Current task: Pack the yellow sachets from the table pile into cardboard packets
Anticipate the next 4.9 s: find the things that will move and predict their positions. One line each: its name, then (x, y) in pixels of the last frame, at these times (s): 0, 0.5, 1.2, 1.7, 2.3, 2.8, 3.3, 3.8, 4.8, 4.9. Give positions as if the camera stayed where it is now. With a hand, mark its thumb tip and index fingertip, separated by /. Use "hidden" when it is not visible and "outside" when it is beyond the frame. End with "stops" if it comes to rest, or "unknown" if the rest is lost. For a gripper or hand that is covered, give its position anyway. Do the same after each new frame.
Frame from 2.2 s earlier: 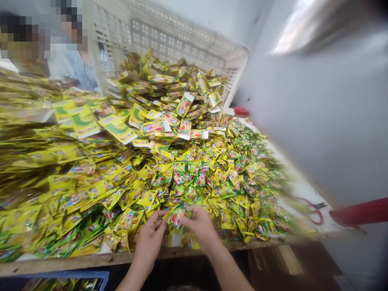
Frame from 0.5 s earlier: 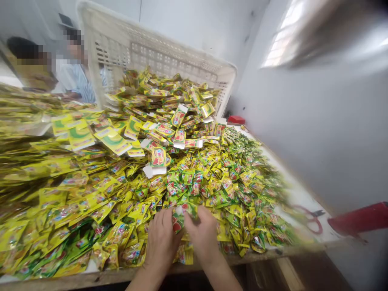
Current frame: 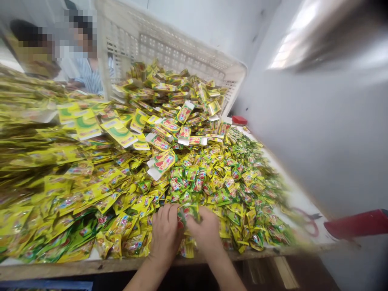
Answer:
yellow-green cardboard packet: (181, 221) (170, 233) (171, 239) (171, 237) (171, 240) (119, 247) hidden hidden hidden hidden
bunch of yellow-green sachets: (189, 213) (170, 225) hidden hidden hidden hidden hidden hidden hidden hidden
bunch of yellow-green sachets: hidden hidden hidden hidden hidden (185, 208) (179, 213) (169, 224) (181, 225) (180, 220)
left hand: (179, 219)/(180, 207) (174, 233)/(172, 226) (165, 235)/(172, 229) (168, 226)/(170, 220) (168, 229)/(169, 229) (120, 239)/(117, 227) (135, 241)/(136, 236) (169, 219)/(166, 219) (180, 223)/(185, 219) (175, 198)/(178, 193)
right hand: (191, 214)/(195, 223) (175, 221)/(175, 222) (180, 231)/(182, 228) (176, 224)/(171, 222) (173, 232)/(175, 228) (183, 213)/(186, 206) (174, 217)/(180, 210) (171, 226)/(175, 219) (179, 237)/(180, 234) (178, 236)/(180, 236)

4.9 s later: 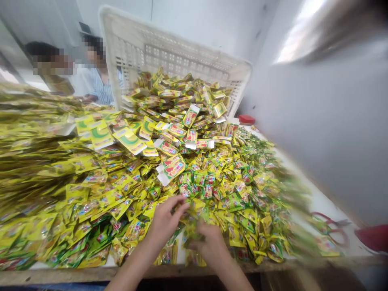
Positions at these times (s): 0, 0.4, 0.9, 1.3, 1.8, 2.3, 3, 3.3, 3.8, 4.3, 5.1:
yellow-green cardboard packet: (174, 168) (170, 172) (185, 227) (188, 232) (182, 244) (180, 244) (183, 247) (181, 246) (182, 244) stops
bunch of yellow-green sachets: (192, 226) (198, 225) (195, 212) (194, 214) (184, 223) hidden hidden hidden hidden hidden hidden
left hand: (186, 204)/(188, 198) (168, 183)/(164, 169) (186, 233)/(191, 204) (196, 232)/(188, 204) (182, 234)/(178, 205) (186, 249)/(190, 230) (181, 245)/(186, 236) (177, 236)/(178, 229) (179, 243)/(183, 234) (178, 240)/(184, 233) (179, 251)/(184, 243)
right hand: (190, 243)/(192, 243) (195, 238)/(197, 231) (194, 218)/(196, 212) (195, 220)/(195, 215) (188, 230)/(184, 226) (187, 238)/(186, 237) (188, 244)/(191, 240) (185, 232)/(182, 230) (185, 241)/(185, 233) (188, 241)/(187, 235) (191, 250)/(184, 246)

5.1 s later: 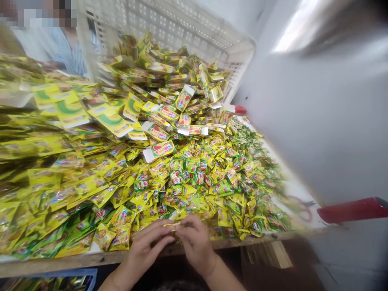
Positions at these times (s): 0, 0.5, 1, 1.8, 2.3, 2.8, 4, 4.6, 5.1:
yellow-green cardboard packet: (160, 150) (160, 150) (160, 150) (163, 149) (176, 230) (174, 225) (171, 226) (174, 226) (171, 233)
bunch of yellow-green sachets: hidden (191, 165) (179, 198) (195, 207) (182, 203) (179, 207) (169, 220) hidden hidden
right hand: (182, 234)/(175, 231) (190, 167)/(195, 163) (180, 208)/(182, 200) (201, 212)/(200, 209) (185, 207)/(184, 199) (187, 209)/(179, 205) (175, 222)/(177, 222) (176, 224)/(177, 226) (180, 230)/(181, 224)

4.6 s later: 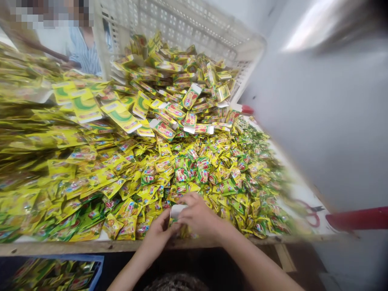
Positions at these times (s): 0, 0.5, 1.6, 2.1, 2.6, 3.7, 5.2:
bunch of yellow sachets: hidden hidden hidden (204, 192) (200, 191) (154, 198) (191, 211)
left hand: (183, 222)/(183, 209) (174, 221)/(179, 213) (175, 223)/(179, 219) unknown
right hand: (180, 219)/(181, 221) (184, 224)/(185, 219) (181, 222)/(181, 220) (204, 191)/(201, 189) (197, 190)/(198, 186) (161, 200)/(166, 195) (189, 211)/(191, 206)

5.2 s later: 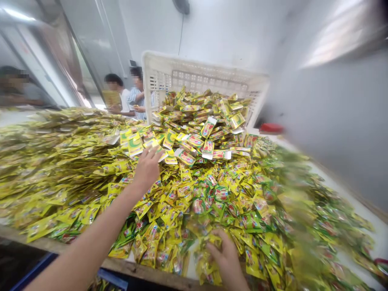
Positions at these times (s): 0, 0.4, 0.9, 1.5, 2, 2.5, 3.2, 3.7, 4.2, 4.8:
yellow-green cardboard packet: (155, 149) (165, 165) (200, 255) (199, 250) (199, 259) (196, 256) (195, 256) hidden hidden hidden
bunch of yellow sachets: hidden hidden hidden hidden hidden hidden hidden (169, 214) (183, 216) (174, 217)
left hand: (162, 168)/(169, 156) (169, 173)/(168, 168) (202, 250)/(202, 246) (200, 252)/(201, 243) (196, 248)/(200, 243) (195, 243)/(197, 238) (187, 250)/(192, 239) unknown
right hand: (207, 241)/(209, 236) (215, 233)/(214, 238) (206, 239)/(207, 238) (199, 247)/(200, 250) (203, 247)/(202, 245) (200, 243)/(200, 242) (202, 226)/(197, 223) (172, 222)/(167, 213) (187, 221)/(185, 217) (176, 214)/(178, 210)

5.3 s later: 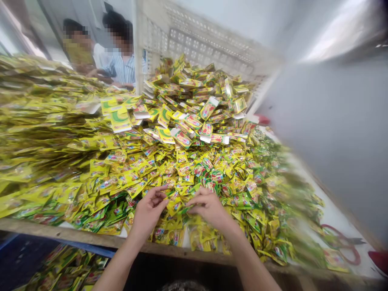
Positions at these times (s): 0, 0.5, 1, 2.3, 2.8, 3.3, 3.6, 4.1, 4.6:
yellow-green cardboard packet: (165, 136) (165, 136) (175, 143) (191, 229) (187, 228) (188, 228) (189, 233) hidden hidden
bunch of yellow sachets: (176, 205) (186, 207) (201, 209) hidden hidden hidden hidden hidden hidden
left hand: (169, 199)/(168, 189) (182, 198)/(188, 195) (177, 149)/(179, 142) (182, 220)/(189, 216) (186, 217)/(188, 212) (187, 229)/(190, 220) (185, 235)/(190, 227) unknown
right hand: (188, 209)/(187, 205) (187, 217)/(186, 205) (208, 214)/(204, 211) (199, 218)/(197, 214) (195, 216)/(193, 214) (198, 225)/(194, 222) (199, 234)/(191, 228) (186, 224)/(171, 213) (188, 205)/(183, 208)

